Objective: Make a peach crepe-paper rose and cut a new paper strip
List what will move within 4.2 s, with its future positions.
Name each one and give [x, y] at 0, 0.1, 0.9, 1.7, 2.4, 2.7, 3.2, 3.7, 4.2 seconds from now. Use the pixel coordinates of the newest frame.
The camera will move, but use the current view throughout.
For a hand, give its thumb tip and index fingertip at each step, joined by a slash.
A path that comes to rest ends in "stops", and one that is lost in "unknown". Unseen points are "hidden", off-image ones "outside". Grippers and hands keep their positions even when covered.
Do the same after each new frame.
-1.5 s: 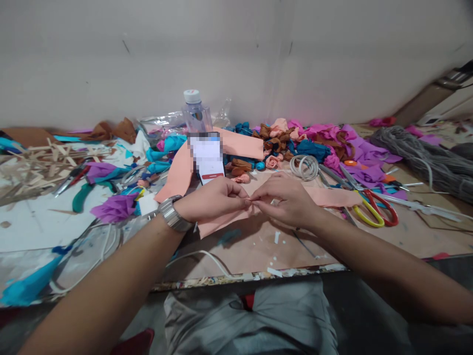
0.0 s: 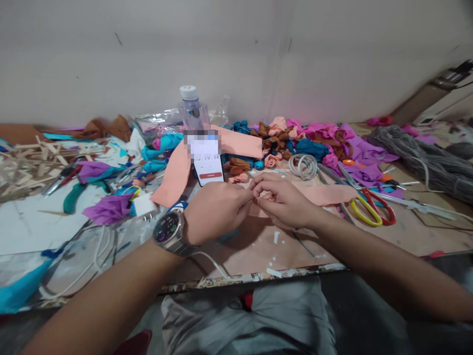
right hand: [258, 198]/[257, 204] [259, 197]/[260, 203] [264, 193]/[258, 197] [262, 190]/[262, 195] [259, 191]/[259, 194] [258, 190]/[255, 190] [253, 185]/[247, 186] [252, 198]/[253, 202] [253, 198]/[253, 197]

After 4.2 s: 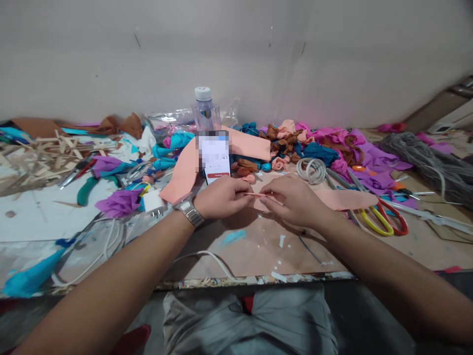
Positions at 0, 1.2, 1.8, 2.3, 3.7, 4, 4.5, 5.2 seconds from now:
left hand: [255, 198]/[249, 204] [255, 198]/[246, 205] [257, 201]/[251, 206] [260, 207]/[249, 214] [261, 206]/[258, 214] [257, 201]/[254, 211] [255, 204]/[247, 210] [259, 201]/[252, 213]

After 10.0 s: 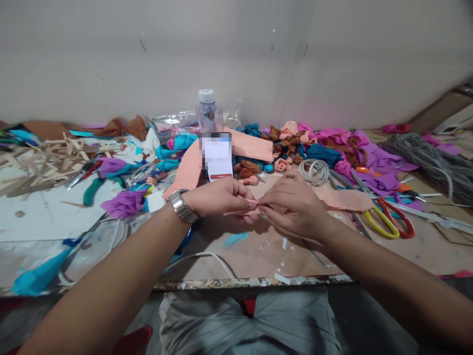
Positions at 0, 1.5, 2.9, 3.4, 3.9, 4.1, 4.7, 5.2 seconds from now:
left hand: [264, 209]/[259, 216] [258, 207]/[251, 215] [263, 197]/[253, 209] [264, 196]/[254, 208] [267, 204]/[256, 213] [266, 203]/[255, 218] [268, 204]/[264, 215] [267, 205]/[266, 217]
right hand: [260, 207]/[258, 208] [261, 204]/[261, 208] [263, 200]/[262, 200] [263, 199]/[260, 200] [264, 197]/[263, 198] [264, 199]/[263, 200] [264, 198]/[262, 199] [264, 203]/[261, 205]

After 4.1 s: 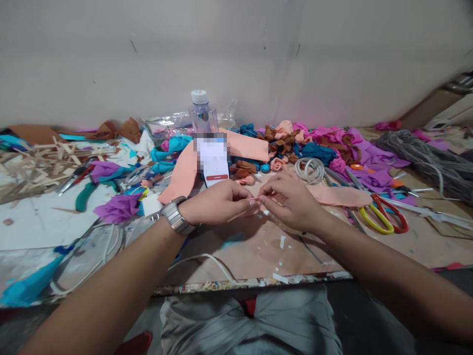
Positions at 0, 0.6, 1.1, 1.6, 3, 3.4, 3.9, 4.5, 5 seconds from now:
left hand: [263, 203]/[252, 218] [264, 204]/[261, 215] [263, 205]/[263, 217] [261, 203]/[260, 217] [259, 193]/[255, 197] [261, 194]/[260, 198] [257, 190]/[251, 198] [258, 193]/[252, 200] [262, 194]/[258, 203]
right hand: [260, 199]/[260, 201] [260, 198]/[258, 199] [260, 203]/[257, 205] [259, 202]/[257, 203] [263, 192]/[262, 195] [262, 193]/[264, 198] [266, 191]/[266, 195] [265, 190]/[258, 189] [261, 196]/[258, 196]

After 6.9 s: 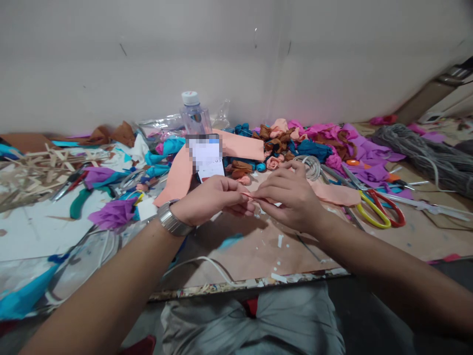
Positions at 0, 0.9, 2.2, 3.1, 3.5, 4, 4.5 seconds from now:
left hand: [258, 197]/[254, 206] [254, 199]/[251, 206] [254, 195]/[257, 197] [254, 194]/[250, 199] [256, 194]/[254, 202] stops
right hand: [257, 199]/[255, 201] [255, 198]/[256, 199] [261, 192]/[264, 197] [256, 194]/[256, 195] stops

